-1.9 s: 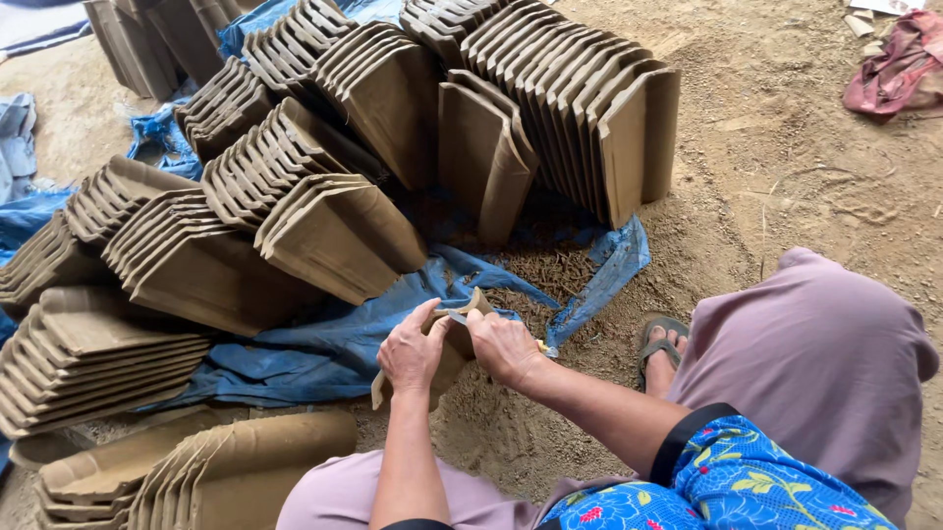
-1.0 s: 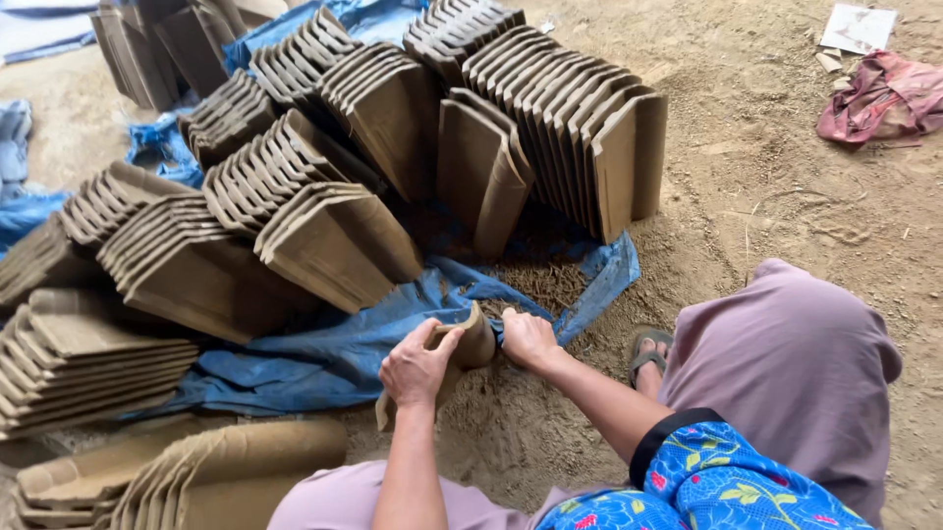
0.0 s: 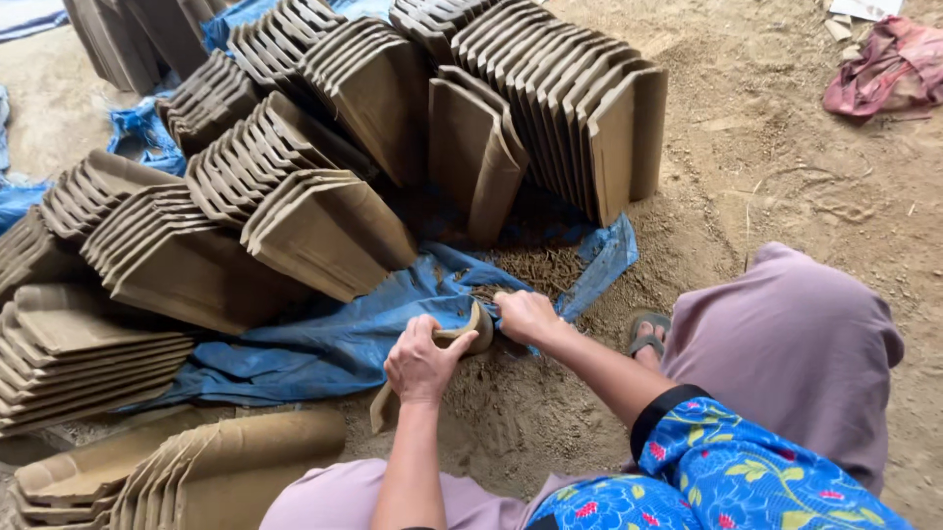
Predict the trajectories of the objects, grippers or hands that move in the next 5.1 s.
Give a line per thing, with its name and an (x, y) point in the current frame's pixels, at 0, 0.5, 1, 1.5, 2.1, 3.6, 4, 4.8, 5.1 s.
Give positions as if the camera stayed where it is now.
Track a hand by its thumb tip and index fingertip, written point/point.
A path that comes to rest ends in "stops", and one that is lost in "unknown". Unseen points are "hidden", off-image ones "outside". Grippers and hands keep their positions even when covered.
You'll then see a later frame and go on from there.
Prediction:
curved clay roof tile: (446, 350) (445, 353) (431, 338) (435, 318) (447, 316) (449, 323) (441, 328) (444, 320) (446, 316)
small trimming knife: (516, 312) (545, 311) (564, 359) (512, 300) (496, 315) (549, 299) (515, 312) (496, 312) (550, 301)
left hand: (474, 340)/(436, 335) (443, 347)/(430, 349) (399, 338)/(399, 324) (444, 326)/(402, 306) (429, 331)/(388, 314) (416, 344)/(385, 328) (417, 346)/(388, 328) (407, 332)/(377, 328) (407, 331)/(375, 326)
right hand: (502, 312)/(504, 313) (527, 313)/(528, 319) (553, 370)/(548, 369) (486, 289)/(494, 296) (486, 313)/(479, 313) (525, 293)/(528, 304) (491, 316)/(496, 322) (488, 301)/(484, 311) (543, 291)/(542, 301)

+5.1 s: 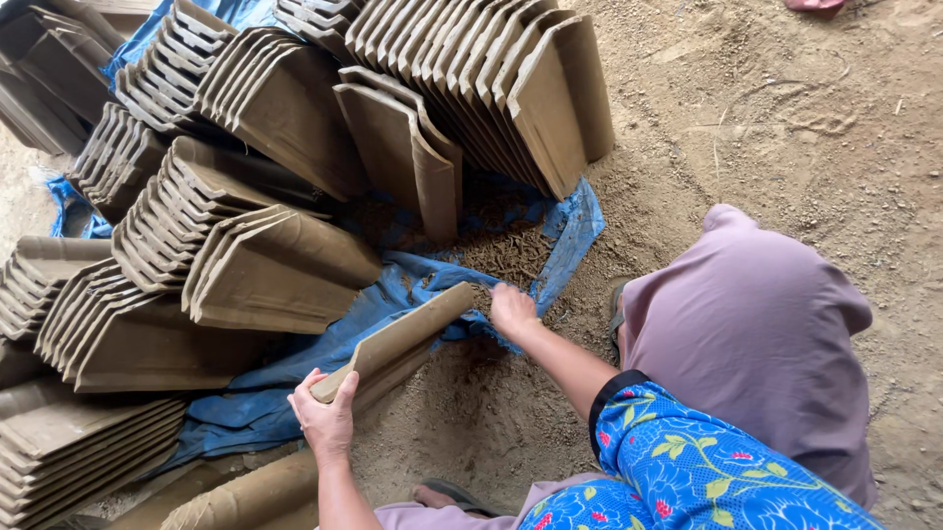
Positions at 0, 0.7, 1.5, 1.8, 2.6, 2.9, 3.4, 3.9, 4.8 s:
curved clay roof tile: (395, 349) (389, 342) (399, 353) (402, 359) (373, 373) (405, 399) (396, 336) (408, 345) (405, 347)
small trimming knife: (505, 303) (443, 318) (500, 302) (516, 304) (454, 388) (474, 369) (446, 339) (472, 295) (455, 317)
left hand: (353, 378)/(321, 378) (346, 368)/(323, 378) (377, 383)/(338, 370) (391, 402)/(311, 349) (407, 387)/(325, 343) (367, 377)/(365, 383) (396, 391)/(396, 372) (389, 399)/(390, 388) (390, 403)/(387, 385)
right hand: (496, 296)/(498, 304) (436, 312)/(433, 312) (482, 305)/(475, 309) (489, 299)/(502, 309) (424, 388)/(456, 389) (445, 387)/(469, 384) (412, 335)/(413, 340) (454, 294)/(458, 300) (429, 321)/(432, 323)

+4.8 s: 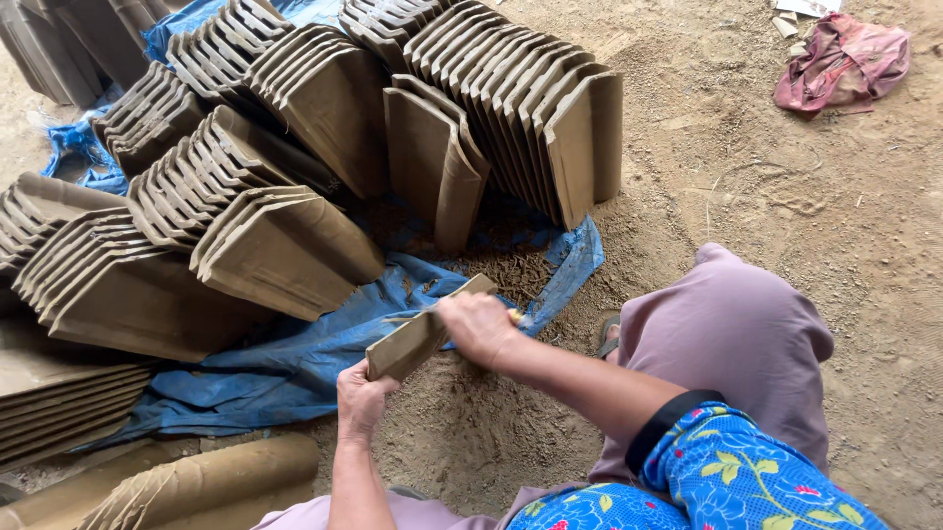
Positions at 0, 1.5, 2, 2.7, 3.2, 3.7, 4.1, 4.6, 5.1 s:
curved clay roof tile: (420, 334) (428, 327) (396, 352) (379, 361) (381, 371) (431, 291) (422, 310) (445, 280) (446, 273)
small trimming knife: (474, 312) (374, 413) (487, 315) (483, 316) (461, 326) (392, 338) (435, 258) (466, 307) (466, 292)
left hand: (397, 385)/(397, 368) (399, 368)/(392, 357) (335, 359)/(337, 376) (307, 376)/(303, 389) (299, 403)/(300, 412) (341, 340)/(360, 321) (402, 324)/(396, 313) (427, 316)/(422, 304) (435, 309)/(422, 294)
right hand: (450, 311)/(451, 314) (353, 406)/(386, 431) (481, 308)/(476, 307) (477, 312)/(471, 312) (445, 328)/(466, 319) (363, 349)/(388, 335) (421, 255)/(432, 257) (457, 304)/(458, 304) (462, 288)/(463, 285)

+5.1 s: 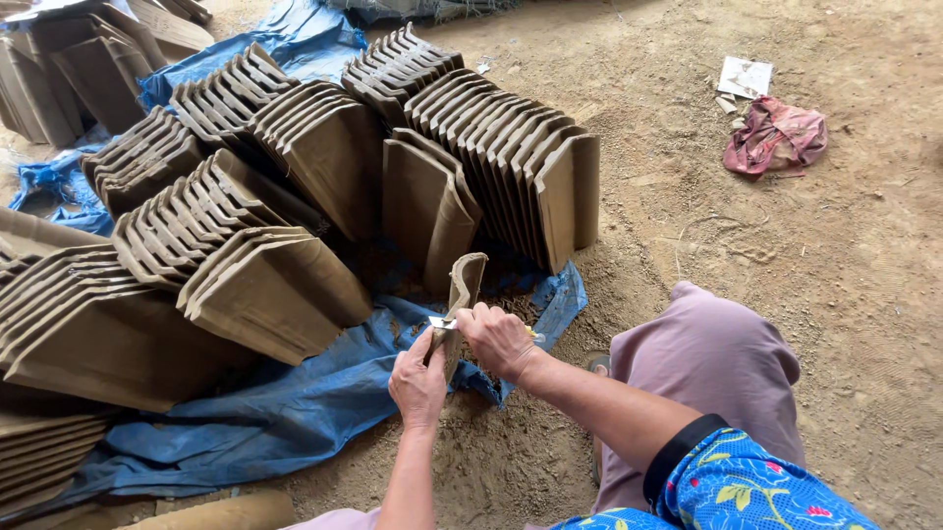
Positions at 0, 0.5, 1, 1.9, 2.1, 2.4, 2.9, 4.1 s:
curved clay roof tile: (455, 309) (454, 317) (454, 313) (462, 308) (462, 306) (451, 318) (452, 321) (385, 360)
small trimming knife: (474, 328) (487, 297) (493, 289) (505, 272) (523, 263) (477, 269) (477, 305) (453, 302)
left hand: (444, 344)/(431, 330) (449, 343)/(438, 325) (441, 346)/(433, 323) (454, 346)/(442, 326) (455, 344)/(445, 325) (439, 344)/(426, 327) (441, 345)/(428, 327) (327, 369)/(331, 378)
right hand: (471, 324)/(471, 321) (484, 296)/(482, 294) (481, 278)/(481, 287) (491, 266)/(501, 271) (511, 254)/(523, 261) (460, 250)/(482, 279) (461, 292)/(480, 321) (433, 324)/(438, 316)

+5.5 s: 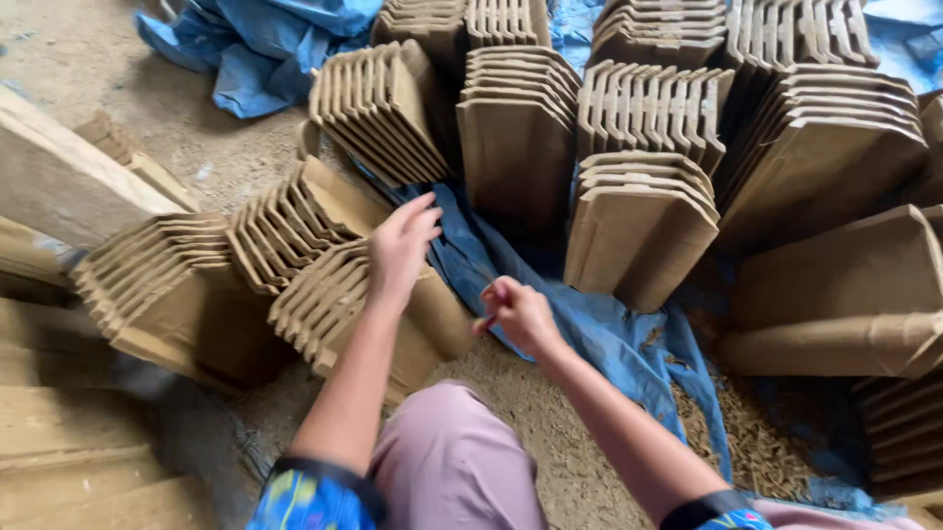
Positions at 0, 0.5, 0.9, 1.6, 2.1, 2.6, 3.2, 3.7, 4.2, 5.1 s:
small trimming knife: (494, 305) (436, 320) (542, 352) (844, 454) (809, 495) (838, 466) (924, 484) (835, 483) (861, 455) (872, 432)
curved clay roof tile: (413, 331) (386, 359) (457, 356) (704, 447) (770, 454) (752, 447) (799, 469) (771, 460) (787, 466) (785, 448)
left hand: (434, 214)/(433, 195) (340, 390)/(323, 374) (407, 366)/(410, 348) (701, 462)/(709, 434) (783, 475)/(792, 430) (757, 455)/(772, 414) (799, 496)/(816, 453) (780, 481)/(794, 437) (808, 497)/(820, 448) (799, 477)/(803, 429)
right hand: (484, 301)/(479, 300) (405, 315)/(419, 319) (505, 339)/(518, 345) (797, 425)/(827, 437) (804, 490)/(801, 485) (837, 456)/(834, 450) (925, 478)/(912, 480) (834, 479)/(828, 468) (872, 441)/(860, 443) (874, 410)/(860, 431)

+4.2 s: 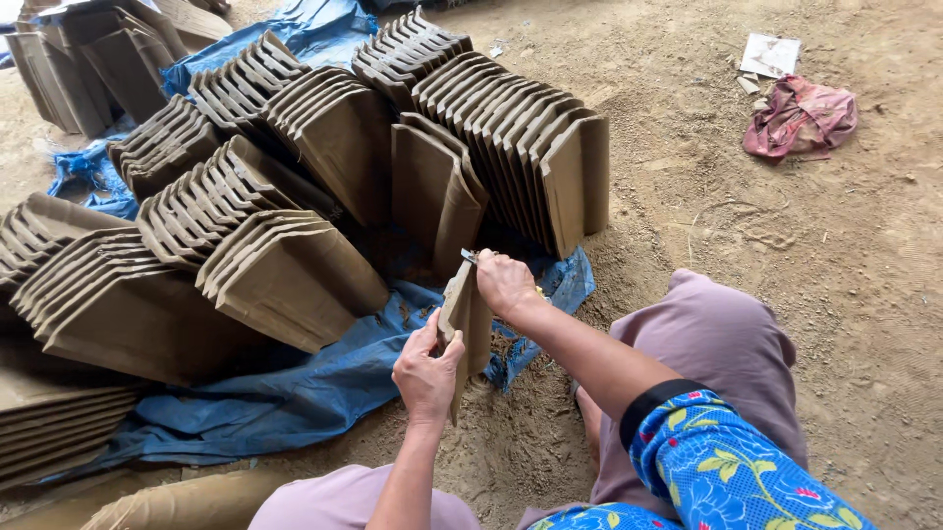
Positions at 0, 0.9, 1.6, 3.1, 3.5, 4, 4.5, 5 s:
small trimming knife: (495, 272) (485, 258) (455, 304) (461, 317) (496, 296) (536, 326) (499, 338) (525, 325)
curved clay roof tile: (466, 324) (445, 322) (432, 335) (429, 331) (435, 335) (430, 353) (424, 345) (435, 339)
left hand: (460, 337)/(437, 308) (444, 334)/(421, 309) (409, 339)/(395, 315) (386, 321)/(380, 304) (410, 316)/(396, 294) (416, 335)/(409, 325) (407, 335)/(418, 323) (415, 334)/(426, 326)
right hand: (488, 262)/(490, 267) (471, 248)/(484, 261) (449, 280)/(446, 308) (434, 292)/(445, 298) (483, 294)/(481, 294) (522, 327)/(526, 332) (487, 337)/(482, 335) (508, 317)/(508, 322)

